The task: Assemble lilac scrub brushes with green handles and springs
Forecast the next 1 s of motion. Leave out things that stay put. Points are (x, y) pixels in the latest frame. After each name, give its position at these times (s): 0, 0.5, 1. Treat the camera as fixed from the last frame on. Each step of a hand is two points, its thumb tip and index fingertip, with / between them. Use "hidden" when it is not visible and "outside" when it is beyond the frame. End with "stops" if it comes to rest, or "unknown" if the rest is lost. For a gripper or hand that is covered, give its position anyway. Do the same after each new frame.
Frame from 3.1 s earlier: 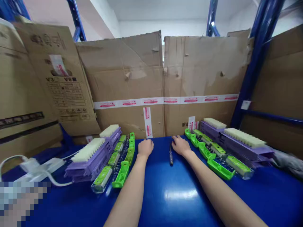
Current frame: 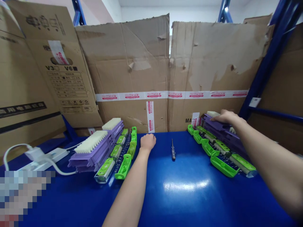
lilac scrub brush with white bristles: hidden (209, 115) (180, 124)

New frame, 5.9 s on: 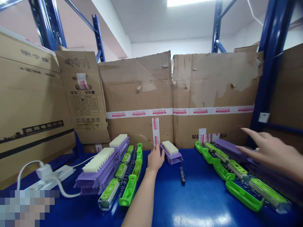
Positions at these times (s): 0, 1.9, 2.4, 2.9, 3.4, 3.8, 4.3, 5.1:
green plastic handle: (244, 195) (244, 195) (244, 195) (244, 195) (244, 195) (243, 193) (239, 193) (239, 190)
left hand: (163, 150)/(160, 147) (174, 156)/(169, 147) stops

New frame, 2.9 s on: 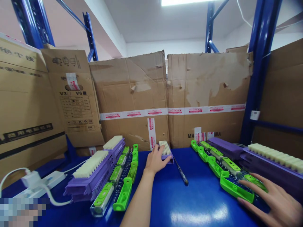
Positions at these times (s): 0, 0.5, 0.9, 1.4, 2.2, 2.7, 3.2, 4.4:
green plastic handle: (236, 189) (236, 189) (237, 190) (233, 190) (233, 188) (194, 168) (188, 167) (188, 167)

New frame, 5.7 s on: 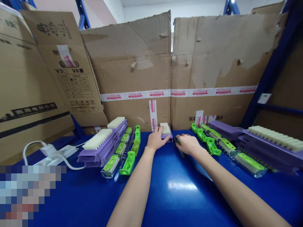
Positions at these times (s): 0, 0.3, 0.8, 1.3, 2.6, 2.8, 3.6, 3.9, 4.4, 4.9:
lilac scrub brush with white bristles: (166, 131) (166, 130) (166, 130) (165, 130) (165, 127) (167, 128) (161, 125) (160, 125) (161, 131) (161, 130)
green plastic handle: (179, 141) (181, 143) (183, 136) (183, 135) (179, 132) (180, 129) (179, 131) (173, 135) (171, 134) (173, 132)
left hand: (169, 136)/(164, 128) (166, 136)/(163, 128) (174, 136)/(165, 126) (174, 140)/(163, 128) (166, 133)/(159, 119) (166, 135)/(162, 120) (160, 122)/(148, 119) (156, 122)/(153, 122) (159, 124)/(159, 124) (156, 124)/(157, 123)
right hand: (177, 141)/(178, 139) (178, 136)/(180, 137) (182, 130)/(184, 130) (181, 134)/(183, 131) (179, 133)/(180, 128) (180, 129)/(181, 124) (181, 129)/(184, 125) (175, 133)/(173, 133) (173, 133)/(171, 132) (172, 133)/(174, 130)

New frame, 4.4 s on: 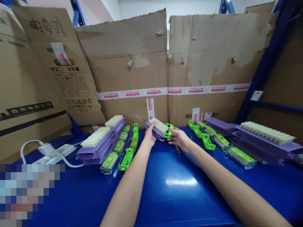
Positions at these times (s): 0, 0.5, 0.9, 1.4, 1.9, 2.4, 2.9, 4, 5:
lilac scrub brush with white bristles: (159, 129) (158, 128) (159, 127) (162, 127) (161, 127) (163, 127) (162, 127) (163, 129) (165, 129)
green plastic handle: (168, 131) (170, 129) (171, 128) (175, 124) (169, 124) (168, 123) (168, 124) (168, 124) (171, 124)
left hand: (156, 121)/(156, 121) (153, 121)/(154, 120) (155, 122)/(154, 122) (161, 126)/(154, 124) (167, 136)/(152, 122) (165, 131)/(161, 120) (165, 131)/(159, 120) (165, 133)/(163, 121) (169, 134)/(166, 122)
right hand: (169, 130)/(168, 129) (169, 130)/(170, 127) (170, 129)/(174, 124) (174, 125)/(178, 117) (172, 129)/(169, 122) (169, 129)/(171, 119) (170, 130)/(173, 118) (168, 130)/(169, 120) (171, 128)/(173, 119)

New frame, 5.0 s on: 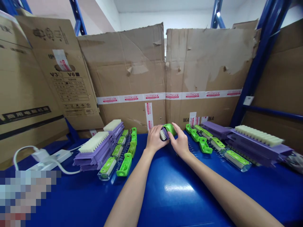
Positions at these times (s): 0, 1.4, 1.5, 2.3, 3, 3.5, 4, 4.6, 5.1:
lilac scrub brush with white bristles: (163, 134) (161, 132) (162, 131) (162, 134) (158, 131) (160, 133) stops
green plastic handle: (169, 129) (166, 128) (167, 128) (166, 129) (154, 123) (160, 127) (159, 127) (160, 128) (161, 129)
left hand: (167, 138)/(164, 126) (165, 135)/(160, 124) (166, 135)/(161, 124) (166, 136)/(163, 125) (160, 128)/(147, 118) (164, 134)/(156, 122) (163, 133)/(154, 122) (167, 134)/(156, 123) (166, 134)/(160, 121)
right hand: (169, 132)/(171, 123) (168, 133)/(168, 123) (169, 133)/(168, 123) (167, 133)/(169, 123) (165, 141)/(167, 125) (168, 138)/(169, 125) stops

